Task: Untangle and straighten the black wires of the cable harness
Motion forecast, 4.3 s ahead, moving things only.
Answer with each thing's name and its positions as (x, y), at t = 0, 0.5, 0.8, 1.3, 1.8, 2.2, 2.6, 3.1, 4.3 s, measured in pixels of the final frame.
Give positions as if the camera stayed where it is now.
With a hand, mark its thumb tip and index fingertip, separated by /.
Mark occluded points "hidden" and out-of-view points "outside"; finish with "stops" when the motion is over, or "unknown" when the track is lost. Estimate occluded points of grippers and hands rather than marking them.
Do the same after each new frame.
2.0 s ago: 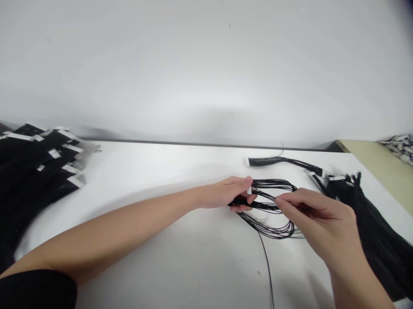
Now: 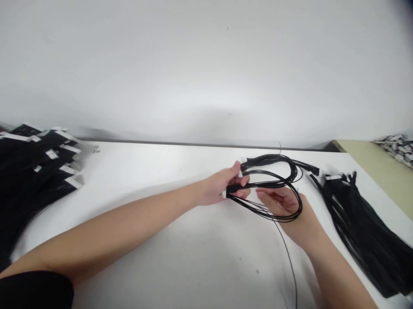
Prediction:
black wire harness with white connectors: (263, 185) (266, 197) (268, 204) (268, 211) (187, 232) (182, 225) (177, 222) (170, 231) (183, 258)
left hand: (239, 156)/(241, 186) (247, 164)/(245, 195) (251, 172)/(247, 200) (242, 183)/(245, 210) (141, 217)/(161, 249) (132, 212)/(153, 243) (143, 206)/(153, 239) (139, 208)/(156, 238) (156, 224)/(169, 259)
right hand: (261, 194)/(260, 193) (243, 204)/(238, 205) (239, 206)/(240, 210) (236, 219)/(238, 221) (174, 252)/(167, 257) (166, 247)/(171, 239) (197, 249)/(215, 250) (224, 235)/(214, 223) (197, 236)/(200, 241)

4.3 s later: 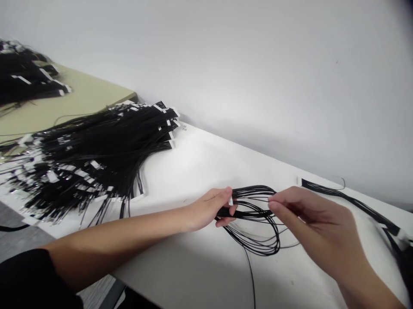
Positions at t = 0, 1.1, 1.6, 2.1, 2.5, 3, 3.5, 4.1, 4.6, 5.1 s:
black wire harness with white connectors: (252, 215) (248, 218) (250, 216) (250, 196) (250, 195) (252, 196) (251, 196) (252, 204) (256, 219) (250, 221)
left hand: (234, 185)/(233, 215) (236, 190)/(235, 220) (235, 188)/(235, 218) (227, 174)/(229, 202) (224, 176)/(230, 203) (225, 177)/(231, 206) (225, 173)/(228, 201) (230, 179)/(231, 206) (238, 195)/(234, 223) (237, 197)/(236, 226)
right hand: (272, 204)/(271, 209) (258, 206)/(253, 209) (262, 203)/(257, 204) (260, 207)/(274, 220) (239, 219)/(235, 224) (239, 216)/(233, 218) (282, 200)/(285, 206) (330, 168)/(319, 169) (271, 216)/(265, 221) (264, 217)/(259, 227)

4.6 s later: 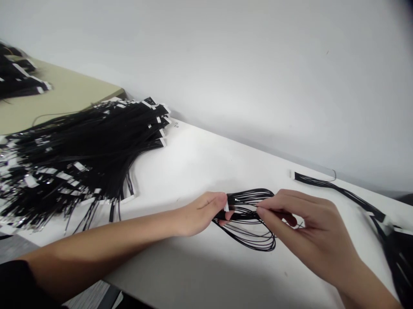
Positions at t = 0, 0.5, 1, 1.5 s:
black wire harness with white connectors: (248, 216) (243, 218) stops
right hand: (264, 212)/(258, 218) (257, 214)/(253, 224) (256, 214)/(249, 222) (251, 211)/(243, 216)

